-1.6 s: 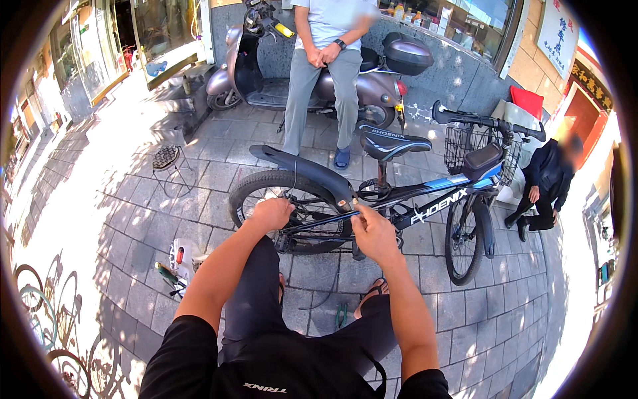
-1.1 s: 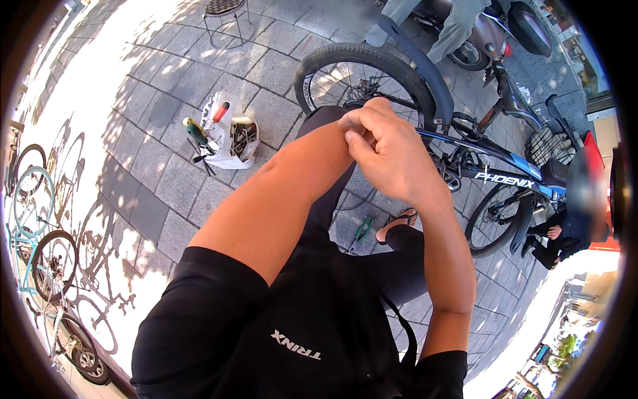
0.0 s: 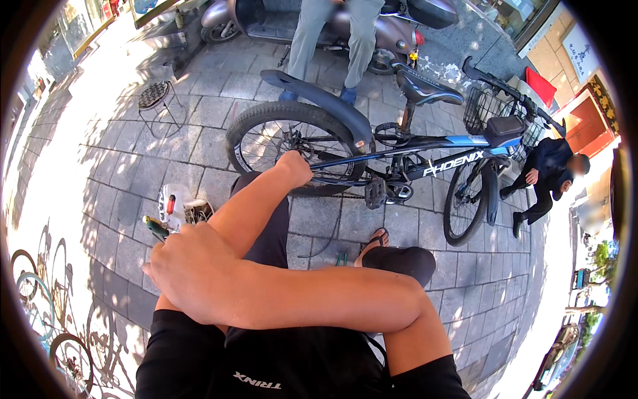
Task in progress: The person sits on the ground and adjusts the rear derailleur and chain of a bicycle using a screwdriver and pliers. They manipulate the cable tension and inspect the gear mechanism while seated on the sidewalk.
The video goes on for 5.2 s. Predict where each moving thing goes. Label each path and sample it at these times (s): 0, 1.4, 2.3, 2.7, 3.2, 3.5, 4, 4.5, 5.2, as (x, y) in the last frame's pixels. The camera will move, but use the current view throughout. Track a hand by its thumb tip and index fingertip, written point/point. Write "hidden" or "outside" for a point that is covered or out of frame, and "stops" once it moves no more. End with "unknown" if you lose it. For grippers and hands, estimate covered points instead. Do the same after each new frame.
thin steel inner cable: hidden hidden hidden hidden (318, 167) (302, 186) (348, 168) (342, 173) (360, 190)
left hand: (297, 180)/(296, 179) (296, 184)/(296, 181) (303, 181)/(295, 179) (310, 183)/(300, 180) (315, 167)/(308, 171) (322, 221)/(320, 221) (279, 230)/(276, 220) (263, 208)/(264, 209) (304, 249)/(299, 248)
right hand: (170, 275)/(187, 262) (189, 228)/(207, 224) (380, 131)/(422, 99) (304, 93)/(302, 86) (327, 178)/(330, 174) (316, 198)/(315, 185) (356, 177)/(348, 179) (349, 168)/(348, 172) (390, 166)/(389, 168)

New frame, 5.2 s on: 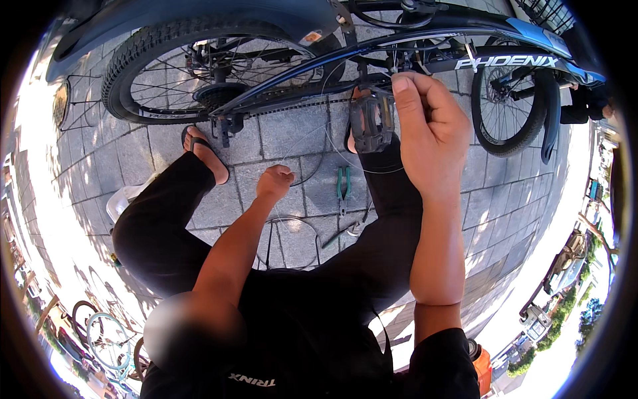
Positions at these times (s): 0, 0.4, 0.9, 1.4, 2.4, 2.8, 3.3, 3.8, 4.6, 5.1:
black cable housing: (315, 171) (320, 155) (311, 158) (203, 223) (99, 173) (120, 177) (115, 180) (108, 186) (82, 220) (84, 270)
thin steel inner cable: (334, 148) (323, 127) (314, 142) (302, 165) (248, 107) (235, 125) (233, 124) (229, 125) (228, 147) (209, 157)
left hand: (292, 175)/(287, 173) (314, 175)/(310, 174) (307, 187)/(304, 186) (219, 192)/(230, 184) (166, 137)/(171, 128) (171, 141)/(174, 133) (169, 142)/(170, 135) (170, 144)/(170, 136) (197, 163)/(196, 153) (175, 165)/(163, 158)
right hand: (401, 82)/(398, 83) (406, 109)/(404, 105) (379, 94)/(374, 92) (286, 135)/(292, 134) (268, 113)/(263, 100) (250, 131)/(252, 123) (249, 131)/(252, 123) (248, 134)/(249, 122) (254, 148)/(258, 141) (240, 155)/(249, 156)

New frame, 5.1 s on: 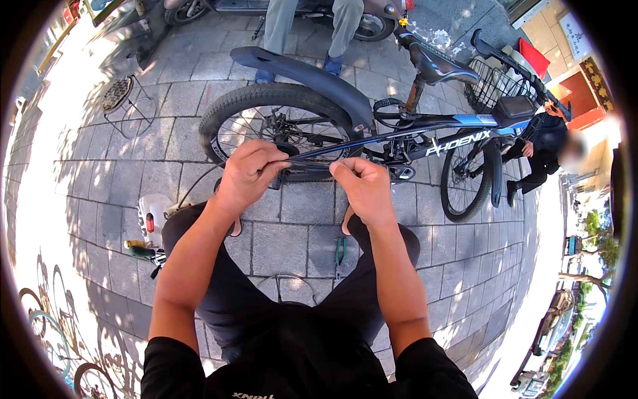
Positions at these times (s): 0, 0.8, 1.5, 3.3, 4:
black cable housing: (197, 182) (188, 184) (197, 192) (167, 160) hidden
thin steel inner cable: (312, 165) (303, 169) (294, 168) (254, 167) (285, 170)
left hand: (283, 166)/(282, 156) (265, 169)/(263, 161) (268, 174)/(266, 170) (237, 172)/(237, 166) (266, 180)/(264, 176)
right hand: (333, 166)/(332, 171) (330, 172)/(330, 172) (314, 172)/(315, 173) (277, 168)/(280, 164) (307, 175)/(304, 172)

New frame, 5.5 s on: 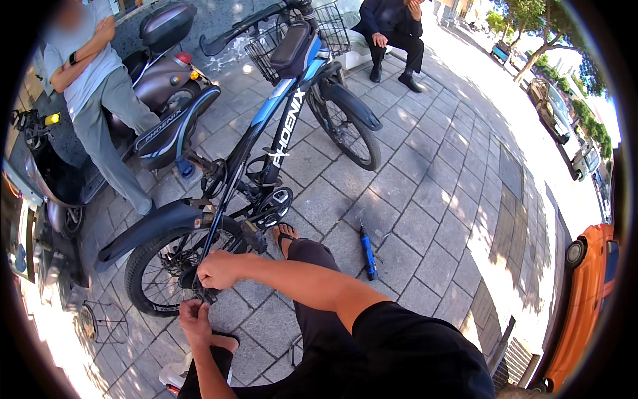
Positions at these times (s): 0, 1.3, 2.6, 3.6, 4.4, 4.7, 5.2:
black cable housing: hidden hidden (196, 321) (208, 320) (208, 317) (201, 318) (213, 316)
thin steel inner cable: (200, 293) (200, 269) (202, 283) (208, 286) (210, 283) (207, 286) (206, 287)
left hand: (205, 305)/(199, 305) (213, 285)/(208, 284) (206, 339)/(213, 338) (220, 341)/(226, 339) (217, 337)/(222, 334) (216, 336)/(220, 331) (228, 333)/(232, 329)
right hand: (209, 284)/(211, 284) (206, 259)/(210, 255) (205, 264)/(206, 269) (208, 273)/(209, 279) (208, 274)/(211, 279) (206, 271)/(209, 277) (205, 280)/(210, 286)

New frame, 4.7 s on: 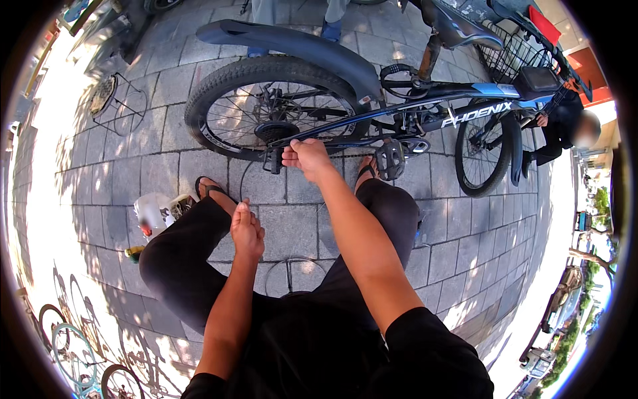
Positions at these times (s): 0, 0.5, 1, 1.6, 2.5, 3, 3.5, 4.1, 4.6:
black cable housing: (243, 176) (252, 182) (253, 184) (260, 188) (231, 181) (234, 180) (233, 177) (244, 180) (227, 177)
black and blue Phoenix bicycle: (435, 109) (435, 109) (435, 109) (435, 109) (417, 115) (417, 111) (437, 101) (438, 111) (431, 106)
left hand: (243, 205)/(249, 203) (253, 210)/(258, 208) (256, 209)/(261, 207) (272, 206)/(276, 207) (241, 203)/(243, 209) (246, 197)/(250, 202) (249, 193)/(254, 200) (252, 200)/(259, 196) (233, 195)/(237, 192)
right hand: (293, 138)/(290, 146) (283, 146)/(282, 155) (285, 145)/(290, 153) (364, 140)/(361, 140) (580, 91)/(582, 78) (589, 105)/(588, 103) (589, 116)/(588, 134) stops

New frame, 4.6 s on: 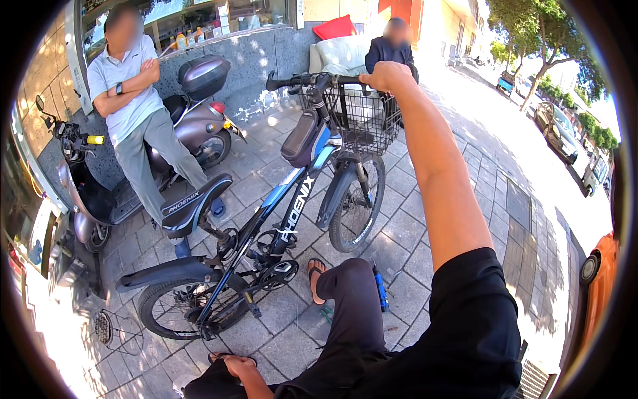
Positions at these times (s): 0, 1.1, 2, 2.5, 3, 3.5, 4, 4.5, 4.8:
black cable housing: (209, 348) (211, 353) (187, 337) (173, 319) (169, 314) (168, 313) (172, 312) stops
thin steel inner cable: hidden hidden (232, 315) (203, 341) (189, 337) (187, 323) hidden hidden hidden
black and blue Phoenix bicycle: (267, 227) (276, 234) (218, 271) stops
left hand: (220, 356)/(222, 353) (229, 360)/(228, 357) (195, 354)/(190, 351) (173, 330)/(174, 325) (167, 322)/(167, 317) (172, 322)/(167, 317) (176, 321)/(173, 318) stops
right hand: (363, 80)/(381, 77) (342, 73)/(348, 60) (234, 313)/(235, 309) (204, 340)/(206, 338) (190, 334)/(189, 330) (185, 328)/(189, 326) (188, 326)/(188, 319) stops

